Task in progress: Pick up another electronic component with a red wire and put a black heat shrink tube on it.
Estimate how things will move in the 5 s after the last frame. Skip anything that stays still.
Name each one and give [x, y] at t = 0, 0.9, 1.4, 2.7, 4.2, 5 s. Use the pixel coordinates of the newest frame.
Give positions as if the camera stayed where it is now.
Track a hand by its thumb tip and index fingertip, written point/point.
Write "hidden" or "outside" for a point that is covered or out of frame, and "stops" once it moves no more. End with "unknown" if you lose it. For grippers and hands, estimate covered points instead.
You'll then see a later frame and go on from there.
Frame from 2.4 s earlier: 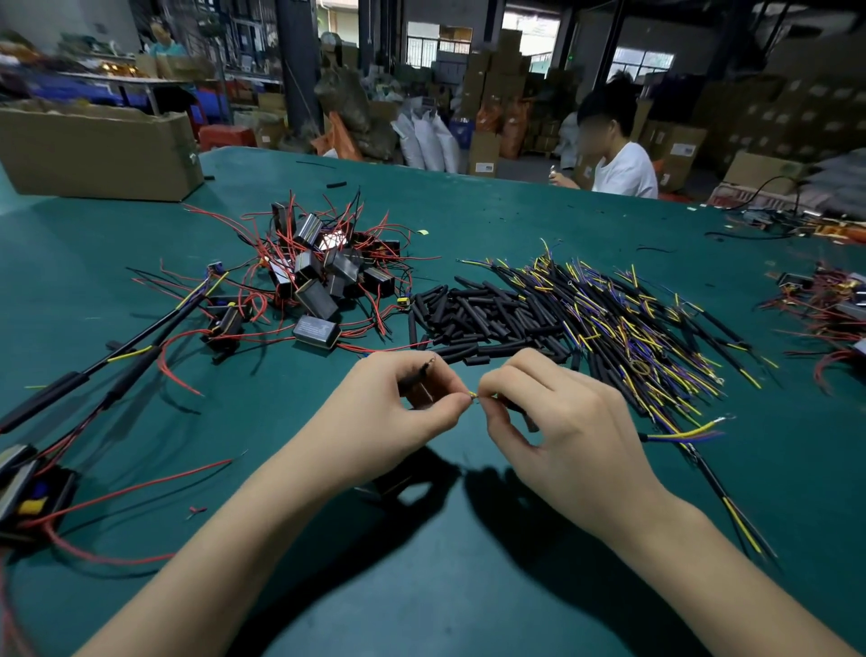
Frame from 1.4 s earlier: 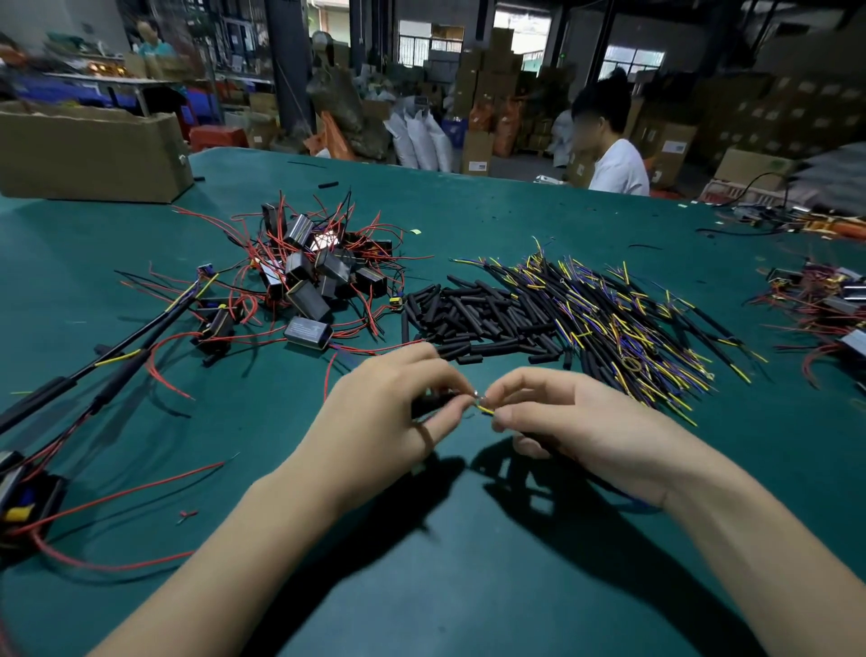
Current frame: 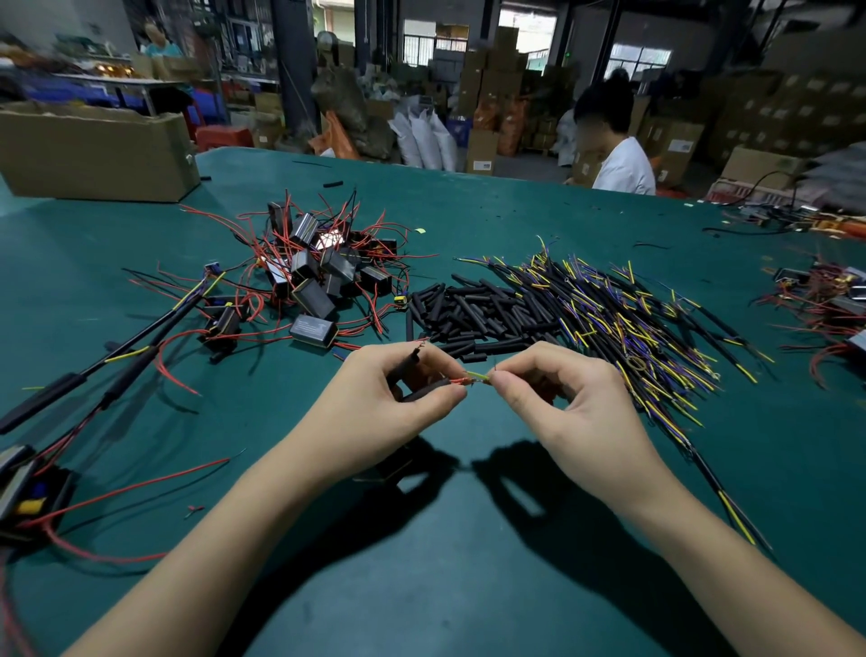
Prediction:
black component pair with red wires and sleeves: [386, 469] [394, 465] [389, 472] [405, 456] hidden [384, 490]
black cable with yellow and blue wires: [487, 378] [488, 367] [491, 389] [528, 398] [515, 389] [462, 379]
left hand: [463, 387]/[466, 388] [464, 376]/[471, 360] [468, 391]/[468, 397] [459, 374]/[460, 365] [471, 396]/[478, 386] [471, 392]/[465, 404]
right hand: [492, 375]/[491, 391] [495, 370]/[492, 379] [495, 367]/[495, 380] [475, 381]/[467, 384] [477, 383]/[481, 399] [484, 369]/[487, 392]

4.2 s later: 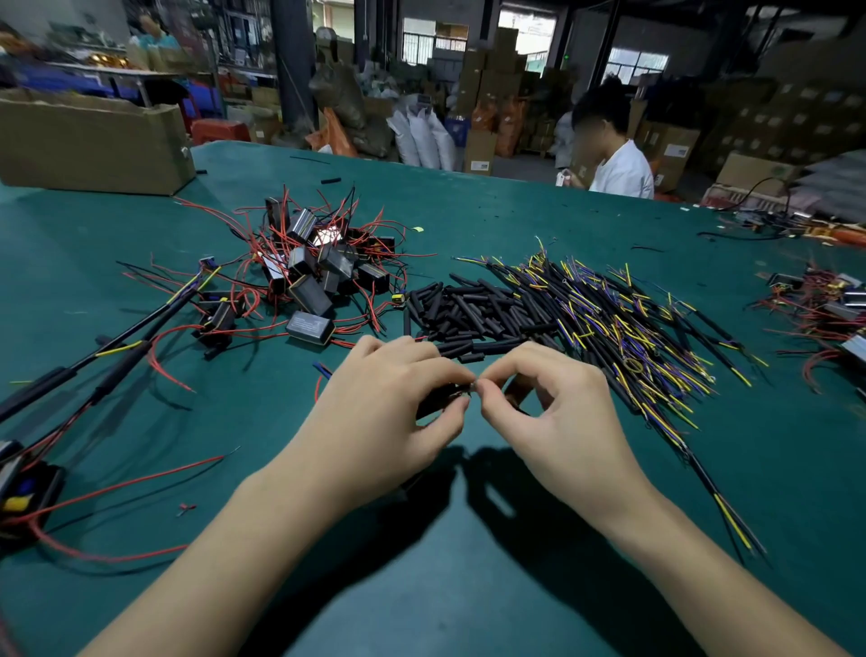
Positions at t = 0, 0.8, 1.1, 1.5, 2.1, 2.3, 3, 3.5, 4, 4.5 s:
black cable with yellow and blue wires: [514, 390] [462, 379] [523, 396] [512, 425] [516, 397] [514, 409] [522, 399] [510, 407] [527, 409] [534, 408]
left hand: [470, 396]/[477, 386] [470, 392]/[464, 405] [484, 415]/[465, 408] [468, 409]/[454, 419] [468, 408]/[466, 399] [464, 403]/[455, 406] [475, 407]/[466, 387] [476, 402]/[464, 410] [459, 410]/[452, 409] [466, 397]/[477, 379]
right hand: [476, 384]/[480, 399] [484, 369]/[487, 392] [470, 400]/[477, 415] [465, 411]/[469, 420] [467, 390]/[471, 404] [470, 392]/[473, 405] [477, 386]/[481, 402] [485, 393]/[483, 401] [492, 390]/[493, 396] [490, 381]/[488, 389]

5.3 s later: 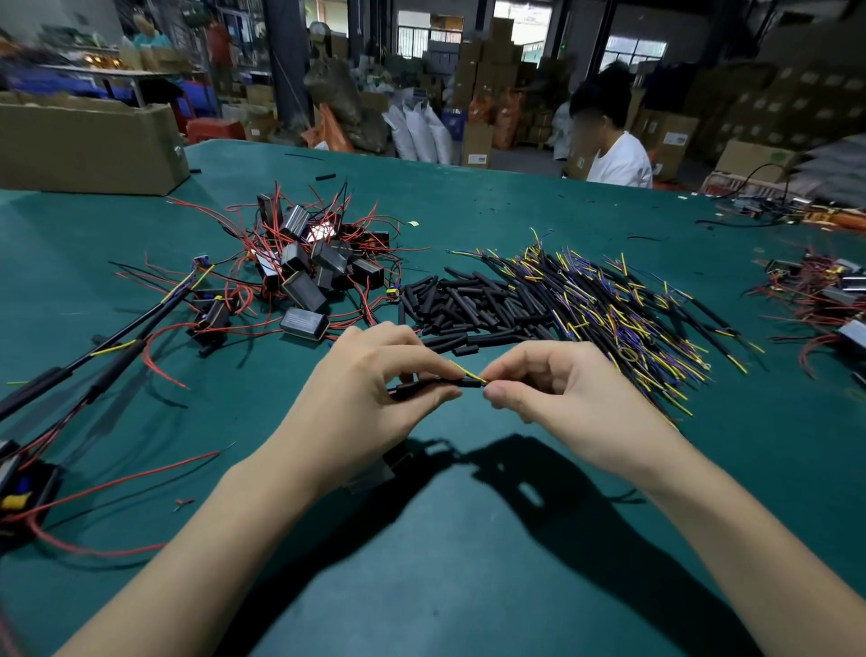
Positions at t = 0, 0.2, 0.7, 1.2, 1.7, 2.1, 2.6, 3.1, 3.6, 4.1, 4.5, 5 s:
black component pair with red wires and sleeves: [374, 474] [378, 467] [371, 466] [373, 464] [384, 436] [382, 436] [389, 450] [391, 447] [392, 448] [392, 447] [395, 446] [405, 447]
black cable with yellow and blue wires: [476, 381] [479, 381] [488, 388] [535, 371] [488, 382] [487, 381] [527, 397] [481, 390] [498, 399] [501, 399] [486, 388] [518, 378]
left hand: [465, 390]/[470, 375] [467, 393]/[455, 383] [427, 359]/[429, 372] [450, 377]/[463, 367] [440, 377]/[454, 364] [444, 381]/[456, 367] [454, 382]/[463, 382] [447, 373]/[454, 379] [444, 368]/[450, 378] [442, 360]/[446, 363] [451, 368]/[457, 365] [460, 381]/[474, 369]
right hand: [480, 389]/[479, 391] [486, 392]/[476, 385] [491, 395]/[483, 390] [507, 384]/[485, 377] [481, 378]/[480, 382] [483, 366]/[471, 374] [482, 394]/[488, 396] [483, 376]/[479, 368] [482, 374]/[488, 373] [468, 391]/[458, 390] [475, 369]/[470, 375] [476, 377]/[468, 381]

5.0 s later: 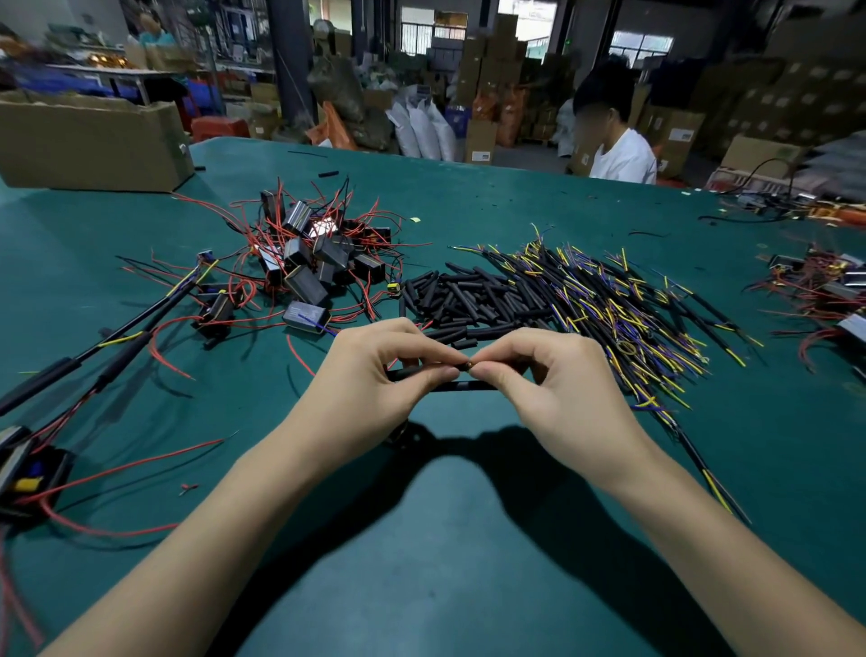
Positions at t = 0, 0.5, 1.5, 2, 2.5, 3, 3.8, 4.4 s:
black cable with yellow and blue wires: [514, 368] [531, 380] [539, 375] [542, 377] [536, 384] [525, 384] [527, 380] [521, 378]
left hand: [457, 372]/[471, 359] [462, 382]/[466, 377] [467, 378]/[472, 367] [475, 373]/[482, 369] [470, 365]/[476, 375] [472, 356]/[473, 374] [469, 370]/[469, 369] [479, 393]/[495, 377]
right hand: [473, 368]/[465, 371] [478, 371]/[479, 379] [494, 372]/[491, 382] [489, 370]/[488, 373] [486, 369]/[487, 377] [477, 378]/[472, 365] [484, 370]/[488, 375] [488, 378]/[487, 383]

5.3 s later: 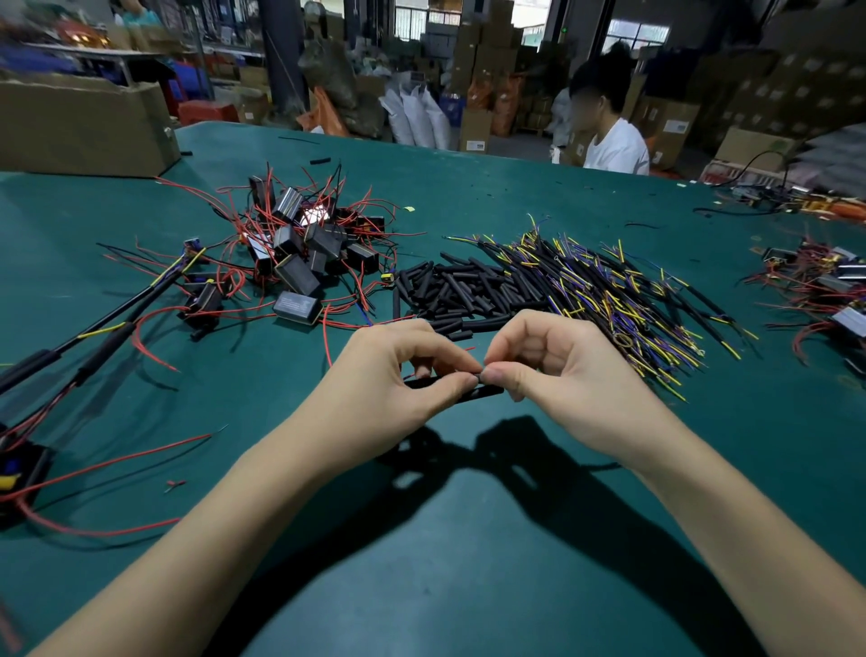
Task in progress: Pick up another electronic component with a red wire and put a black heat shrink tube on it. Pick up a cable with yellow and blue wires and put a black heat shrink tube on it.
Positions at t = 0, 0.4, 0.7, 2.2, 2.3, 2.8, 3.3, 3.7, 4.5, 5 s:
black component pair with red wires and sleeves: [409, 444] [401, 436] [403, 439] hidden [382, 429] [355, 358] [66, 389] [115, 457] [101, 460] [101, 460]
black cable with yellow and blue wires: [494, 386] [526, 358] [544, 371] [541, 354] [534, 353] [389, 200] [101, 270] [105, 331] [142, 348] [163, 358]
black component pair with red wires: [361, 257] [361, 257] [361, 257] [361, 257] [361, 257] [361, 257] [361, 257] [361, 257] [330, 245] [414, 304]
left hand: [474, 380]/[486, 379] [457, 361]/[465, 360] [461, 367]/[472, 362] [460, 385]/[469, 363] [461, 364]/[455, 323] [407, 416]/[363, 300] outside/[25, 308] [77, 421]/[123, 329] [245, 388]/[182, 361] [343, 300]/[363, 288]
right hand: [478, 371]/[487, 369] [495, 368]/[496, 374] [491, 368]/[492, 376] [492, 361]/[490, 359] [489, 354]/[488, 348] [445, 180]/[436, 176] [192, 236]/[187, 232] [171, 285]/[150, 291] [284, 242]/[263, 211] [400, 271]/[389, 272]

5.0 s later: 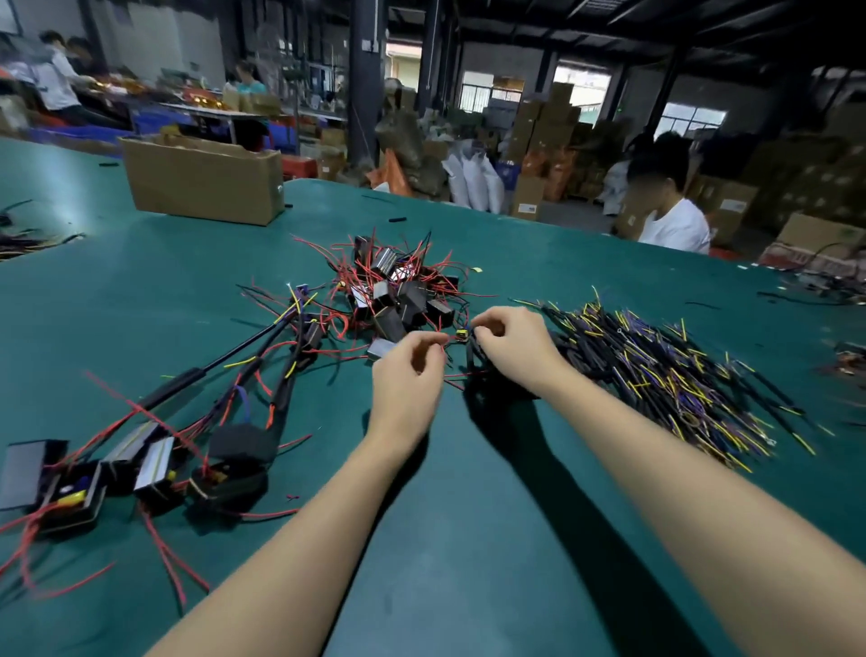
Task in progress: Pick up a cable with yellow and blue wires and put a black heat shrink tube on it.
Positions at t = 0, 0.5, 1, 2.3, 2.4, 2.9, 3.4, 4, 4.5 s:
black component pair with red wires: [478, 358] [445, 367] [473, 342] [473, 299] [487, 331] [545, 408] [576, 433] [542, 475] [483, 404]
left hand: [434, 352]/[452, 343] [392, 346]/[384, 318] [397, 350]/[393, 323] [442, 299]/[423, 276] [476, 304]/[452, 257] [511, 401]/[498, 373] [479, 346]/[451, 318] [554, 383]/[555, 379] [430, 302]/[449, 316]
right hand: [480, 330]/[469, 329] [442, 336]/[440, 335] [479, 292]/[469, 293] [523, 188]/[511, 191] [528, 210]/[513, 220] [566, 367]/[568, 373] [557, 391]/[558, 384] [550, 388]/[546, 396] [587, 356]/[603, 367]

